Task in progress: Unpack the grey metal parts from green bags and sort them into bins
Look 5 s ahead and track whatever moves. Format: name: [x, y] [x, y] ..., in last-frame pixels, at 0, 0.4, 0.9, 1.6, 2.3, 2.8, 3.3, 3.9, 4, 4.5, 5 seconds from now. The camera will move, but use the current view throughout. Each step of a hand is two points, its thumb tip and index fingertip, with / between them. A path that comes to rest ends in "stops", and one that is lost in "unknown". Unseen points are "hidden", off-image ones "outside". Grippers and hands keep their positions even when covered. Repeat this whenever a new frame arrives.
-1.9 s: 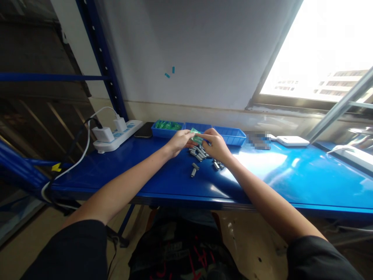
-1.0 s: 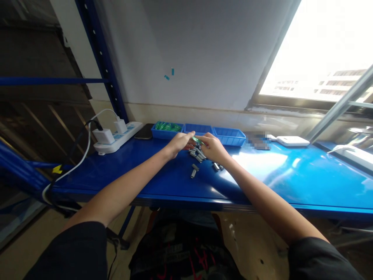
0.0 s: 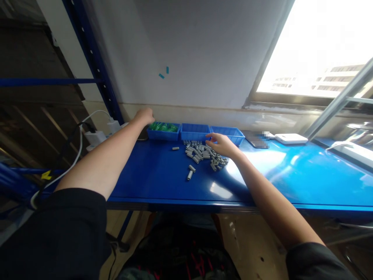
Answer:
green plastic bag: [153, 123] [165, 125] hidden hidden hidden hidden hidden hidden hidden hidden hidden
left hand: [155, 122]/[152, 118] [166, 124]/[158, 124] [170, 122]/[162, 118] [198, 150]/[197, 144] [181, 136]/[185, 131] [182, 140]/[184, 132] [180, 137]/[184, 129] [185, 137]/[186, 133] [184, 137]/[185, 133] [180, 137]/[181, 134] [176, 145]/[177, 145]
right hand: [207, 142]/[205, 138] [211, 141]/[211, 140] [206, 142]/[208, 144] [199, 146]/[202, 143] [205, 138]/[206, 134] [207, 139]/[207, 138] [206, 139]/[208, 137] [207, 138]/[207, 136] [207, 138]/[207, 136] [208, 138]/[207, 134] [190, 147]/[188, 143]

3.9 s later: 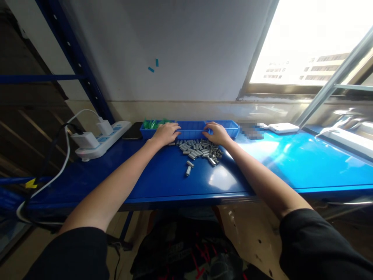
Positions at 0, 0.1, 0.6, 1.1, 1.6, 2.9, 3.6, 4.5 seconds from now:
grey metal cylinder: [172, 144] [172, 144] [172, 144] [172, 146] [179, 145] [195, 130] hidden hidden
left hand: [180, 133]/[181, 128] [180, 133]/[181, 128] [176, 133]/[176, 130] [172, 142]/[173, 142] [178, 146]/[177, 148] [188, 143]/[183, 146] [183, 142]/[181, 146] [185, 136]/[186, 135]
right hand: [203, 133]/[203, 131] [203, 133]/[202, 131] [204, 132]/[202, 128] [186, 142]/[184, 138] [184, 148]/[180, 142] [197, 130]/[198, 131] [198, 132]/[196, 129] [188, 134]/[192, 143]

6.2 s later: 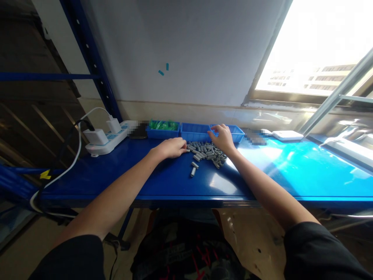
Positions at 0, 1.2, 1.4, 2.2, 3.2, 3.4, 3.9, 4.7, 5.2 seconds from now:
grey metal cylinder: [188, 150] [192, 137] [192, 138] [204, 130] hidden hidden hidden hidden hidden
left hand: [187, 150]/[185, 150] [192, 136]/[189, 143] [192, 136]/[189, 144] [190, 148]/[191, 147] [192, 138]/[189, 145] [193, 141]/[195, 137] [193, 136]/[190, 144] [194, 137]/[192, 141] [193, 136]/[193, 138]
right hand: [209, 131]/[210, 130] [194, 142]/[193, 137] [195, 140]/[193, 140] [204, 132]/[205, 132] [193, 142]/[193, 141] [196, 137]/[198, 143] [196, 140]/[194, 137] [196, 138]/[195, 138] [194, 140]/[194, 137]

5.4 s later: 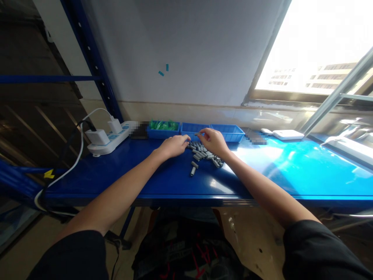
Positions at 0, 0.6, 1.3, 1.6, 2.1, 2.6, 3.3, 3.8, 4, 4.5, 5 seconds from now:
grey metal cylinder: [197, 134] [210, 132] hidden hidden hidden hidden hidden hidden hidden hidden hidden
grey metal cylinder: hidden [185, 143] [192, 139] [191, 140] [192, 141] [193, 138] stops
left hand: [188, 143]/[190, 142] [186, 148]/[182, 148] [194, 140]/[192, 137] [192, 137]/[190, 146] [190, 137]/[187, 147] [189, 135]/[188, 145] [189, 135]/[188, 145] [194, 141]/[195, 137] [196, 141]/[196, 138] [196, 140]/[194, 139] [193, 135]/[189, 144]
right hand: [199, 136]/[199, 135] [210, 133]/[211, 133] [195, 142]/[193, 138] [194, 142]/[194, 140] [192, 143]/[192, 142] [193, 141]/[193, 139] [193, 141]/[193, 140] [196, 137]/[199, 144] [198, 137]/[199, 144] [199, 137]/[199, 144] [196, 137]/[195, 141]

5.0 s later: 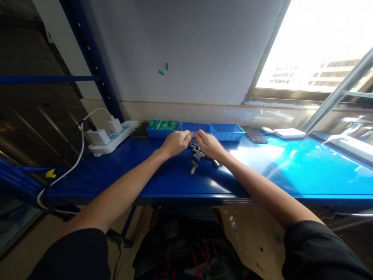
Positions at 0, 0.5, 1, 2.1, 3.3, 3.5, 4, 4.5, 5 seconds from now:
grey metal cylinder: [194, 135] [196, 136] [193, 134] [195, 134] [193, 133] [193, 132] [206, 130] [208, 131] hidden
left hand: [193, 134]/[189, 143] [196, 141]/[196, 136] [191, 133]/[191, 136] [194, 136]/[196, 135] [194, 135]/[193, 135] [193, 133]/[191, 138] [187, 143]/[181, 142] [185, 144]/[181, 145] [187, 140]/[185, 145]
right hand: [196, 136]/[195, 140] [199, 136]/[198, 141] [194, 138]/[193, 137] [197, 134]/[201, 143] [196, 134]/[199, 141] [195, 137]/[193, 132] [206, 130]/[208, 133] [208, 132]/[210, 132] [210, 130]/[210, 134]

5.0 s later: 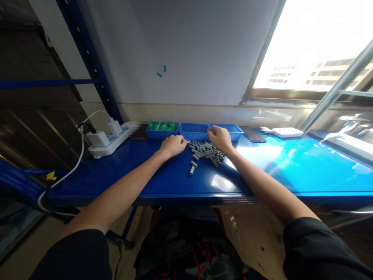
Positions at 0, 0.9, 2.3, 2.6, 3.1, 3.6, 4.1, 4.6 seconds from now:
grey metal cylinder: [188, 142] [191, 139] [193, 138] [193, 136] stops
left hand: [187, 141]/[184, 145] [191, 138]/[188, 145] [190, 136]/[190, 142] [194, 138]/[194, 136] [192, 135]/[191, 140] [193, 137]/[193, 135] [191, 135]/[191, 138] [194, 137]/[194, 134]
right hand: [209, 131]/[208, 135] [195, 144]/[191, 139] [194, 140]/[193, 140] [195, 136]/[197, 143] [194, 139]/[194, 136] [195, 136]/[195, 139] [194, 140]/[193, 136] [196, 135]/[196, 140]

